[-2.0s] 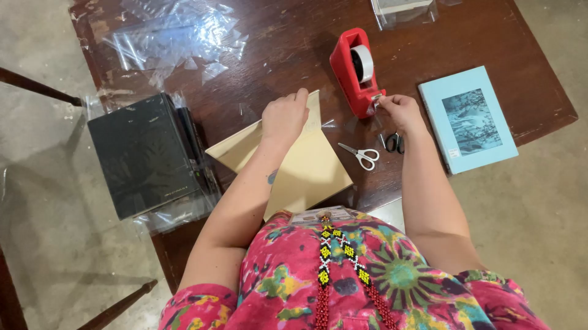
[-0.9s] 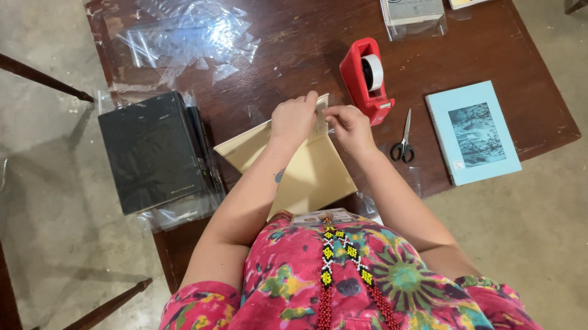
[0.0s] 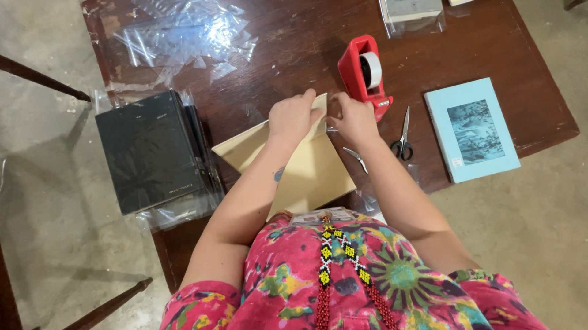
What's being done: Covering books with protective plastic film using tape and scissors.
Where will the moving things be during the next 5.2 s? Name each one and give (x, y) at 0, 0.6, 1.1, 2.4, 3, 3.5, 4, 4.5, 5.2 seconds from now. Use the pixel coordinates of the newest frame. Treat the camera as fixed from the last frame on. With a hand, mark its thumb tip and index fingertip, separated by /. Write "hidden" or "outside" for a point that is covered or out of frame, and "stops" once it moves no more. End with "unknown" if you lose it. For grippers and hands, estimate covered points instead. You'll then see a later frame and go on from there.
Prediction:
tan hardcover book: (299, 162) (303, 144) (304, 146) (344, 143) (345, 144) (345, 142) (341, 134) (360, 133) (359, 127)
black-handled scissors: (403, 139) (426, 119) (416, 136) (285, 163) (283, 163) (286, 158) (325, 182) (329, 171) (345, 190)
left hand: (321, 110)/(308, 103) (241, 129)/(236, 123) (234, 130)/(231, 125) (271, 129)/(281, 119) (274, 132)/(283, 123) (272, 134)/(285, 119) (286, 118)/(280, 119) (311, 121)/(307, 118) (295, 116)/(294, 105)
right hand: (326, 122)/(334, 99) (413, 129)/(418, 123) (418, 149)/(424, 135) (291, 170)/(291, 154) (289, 168)/(291, 153) (295, 162)/(297, 145) (338, 194)/(341, 168) (330, 182)/(337, 153) (285, 160)/(291, 154)

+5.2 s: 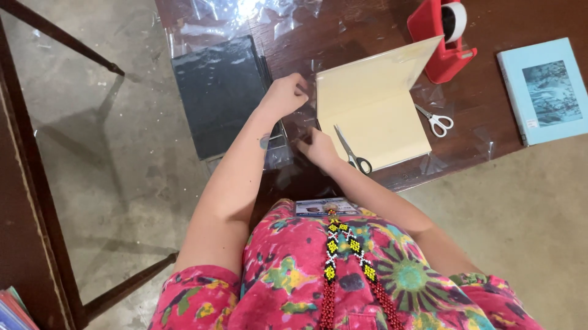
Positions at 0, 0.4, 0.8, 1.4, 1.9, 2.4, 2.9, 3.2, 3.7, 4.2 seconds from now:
tan hardcover book: (372, 108) (378, 109) (376, 114) (378, 110) (367, 118) (333, 120) (314, 129) (307, 129) (313, 127) (333, 126)
left hand: (307, 95)/(305, 84) (318, 109)/(311, 86) (309, 105)/(298, 90) (319, 117)/(318, 119) (314, 124)/(309, 116) (283, 103)/(284, 104) (257, 109)/(261, 109) (252, 107)/(256, 106) (259, 103)/(258, 99) (286, 104)/(285, 104)
right hand: (295, 142)/(301, 135) (305, 130)/(315, 121) (316, 125)/(314, 117) (312, 122)/(321, 107) (316, 111)/(316, 109) (383, 82)/(389, 81) (409, 68)/(412, 70) (409, 74)/(405, 81) (407, 88)/(400, 96) (321, 120)/(319, 85)

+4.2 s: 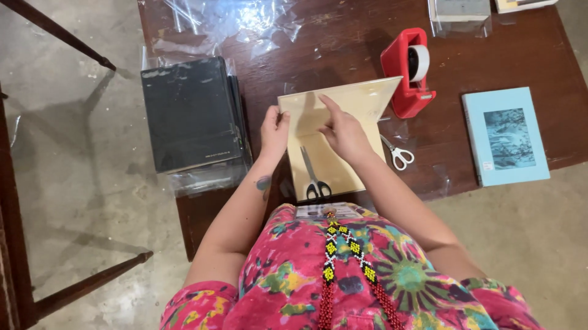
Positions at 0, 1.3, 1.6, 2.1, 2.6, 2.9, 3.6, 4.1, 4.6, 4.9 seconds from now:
tan hardcover book: (333, 138) (338, 144) (328, 150) (307, 147) (291, 176) (291, 178) (320, 137) (311, 139) stops
black-handled scissors: (313, 179) (313, 179) (313, 179) (313, 179) (399, 113) (404, 125) (414, 125) (396, 113) hidden hidden
left hand: (288, 112)/(287, 112) (289, 163)/(301, 150) (283, 181)/(297, 169) (326, 189)/(322, 155) (294, 218)/(302, 195) (295, 215)/(303, 195) (316, 143)/(327, 117) (291, 169)/(292, 149) (286, 172)/(286, 156) (286, 173)/(288, 155)
right hand: (321, 131)/(323, 98) (376, 163)/(374, 154) (396, 154)/(396, 145) (356, 157)/(361, 151) (396, 141)/(395, 131) (411, 146)/(412, 134) (391, 147)/(395, 134) (356, 144)/(360, 138) (358, 145)/(363, 136) (360, 149)/(368, 140)

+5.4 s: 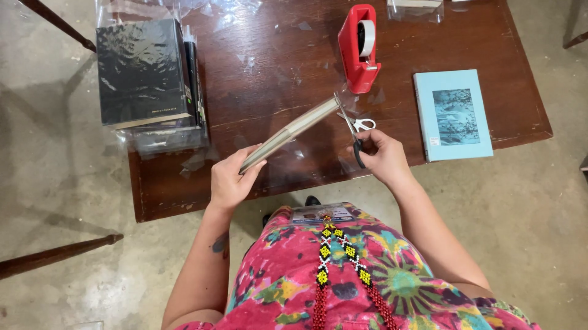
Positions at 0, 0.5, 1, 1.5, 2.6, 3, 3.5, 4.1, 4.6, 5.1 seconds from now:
tan hardcover book: (289, 133) (285, 132) (295, 140) (296, 139) (280, 149) (248, 114) (288, 105) (295, 99) (299, 95) (305, 89)
black-handled scissors: (354, 136) (357, 137) (352, 123) (355, 120) (367, 141) (360, 144) (321, 183) (301, 180) (309, 180) (332, 184)
left hand: (262, 161)/(257, 145) (256, 161)/(250, 147) (264, 178)/(269, 156) (268, 176)/(273, 154) (245, 171)/(238, 159) (223, 133)/(223, 117) (288, 124)/(304, 127) (311, 128)/(314, 141) (298, 124)/(310, 128) (279, 89)/(289, 82)
right hand: (349, 150)/(358, 142) (352, 150)/(360, 139) (343, 136)/(355, 128) (349, 132)/(356, 127) (366, 156)/(367, 141) (357, 158)/(355, 147) (341, 200)/(312, 188) (315, 199)/(300, 188) (324, 199)/(313, 186) (352, 204)/(332, 189)

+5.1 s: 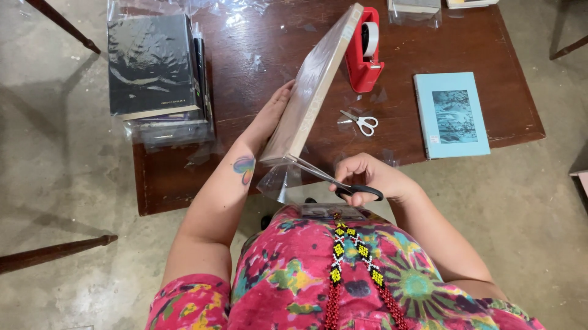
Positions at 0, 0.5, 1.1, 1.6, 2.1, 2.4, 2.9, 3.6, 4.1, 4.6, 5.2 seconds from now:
tan hardcover book: (312, 90) (302, 83) (299, 82) (297, 83) (296, 84) (296, 86) (298, 88) (297, 87) (283, 109) (299, 124) (283, 102)
black-handled scissors: (338, 184) (352, 185) (361, 183) (361, 183) (362, 180) (361, 179) (359, 184) (350, 178) (342, 137) (342, 132) (342, 132)
left hand: (287, 89)/(296, 82) (269, 72)/(272, 58) (262, 60)/(260, 40) (261, 59)/(257, 39) (260, 60)/(256, 38) (260, 59)/(258, 38) (261, 58)/(258, 36) (261, 59)/(257, 37) (276, 95)/(258, 93) (301, 132)/(290, 123) (268, 147)/(252, 132)
right hand: (357, 205)/(336, 190) (367, 204)/(350, 189) (377, 202)/(359, 188) (373, 200)/(361, 190) (372, 198)/(361, 187) (372, 198)/(360, 186) (376, 200)/(358, 191) (361, 193)/(351, 185) (339, 156)/(354, 141) (348, 122)/(324, 142) (333, 145)/(310, 135)

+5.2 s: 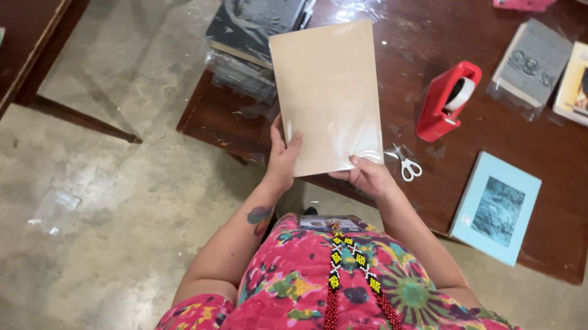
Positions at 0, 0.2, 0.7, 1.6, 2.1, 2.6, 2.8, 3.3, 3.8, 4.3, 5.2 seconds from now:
tan hardcover book: (327, 97) (305, 96) (265, 90) (230, 92) (242, 119) (217, 116) (217, 116) (217, 116) hidden hidden hidden
black-handled scissors: (370, 146) (370, 146) (370, 146) (370, 146) (370, 146) (370, 146) (370, 146) (370, 146) (370, 146) (370, 146) (378, 192)
black book in clear plastic film: (253, 26) (253, 26) (253, 26) (253, 26) (253, 26) (253, 26) (253, 26) (253, 26) (356, 64) (366, 119) (314, 89)
left hand: (296, 134)/(286, 114) (280, 134)/(267, 114) (229, 141)/(213, 116) (256, 149)/(254, 119) (223, 131)/(210, 104) (300, 139)/(305, 101) (314, 142)/(318, 102) (340, 119)/(330, 83) (295, 84)/(288, 80) (320, 167)/(337, 134) (311, 144)/(299, 141)
right hand: (355, 155)/(338, 139) (360, 159)/(328, 148) (330, 85)/(302, 90) (267, 94)/(263, 89) (270, 117)/(284, 101) (390, 140)/(406, 128) (420, 148)/(431, 138) (415, 149)/(428, 136) (396, 162)/(401, 150) (353, 156)/(348, 152) (359, 180)/(364, 170)

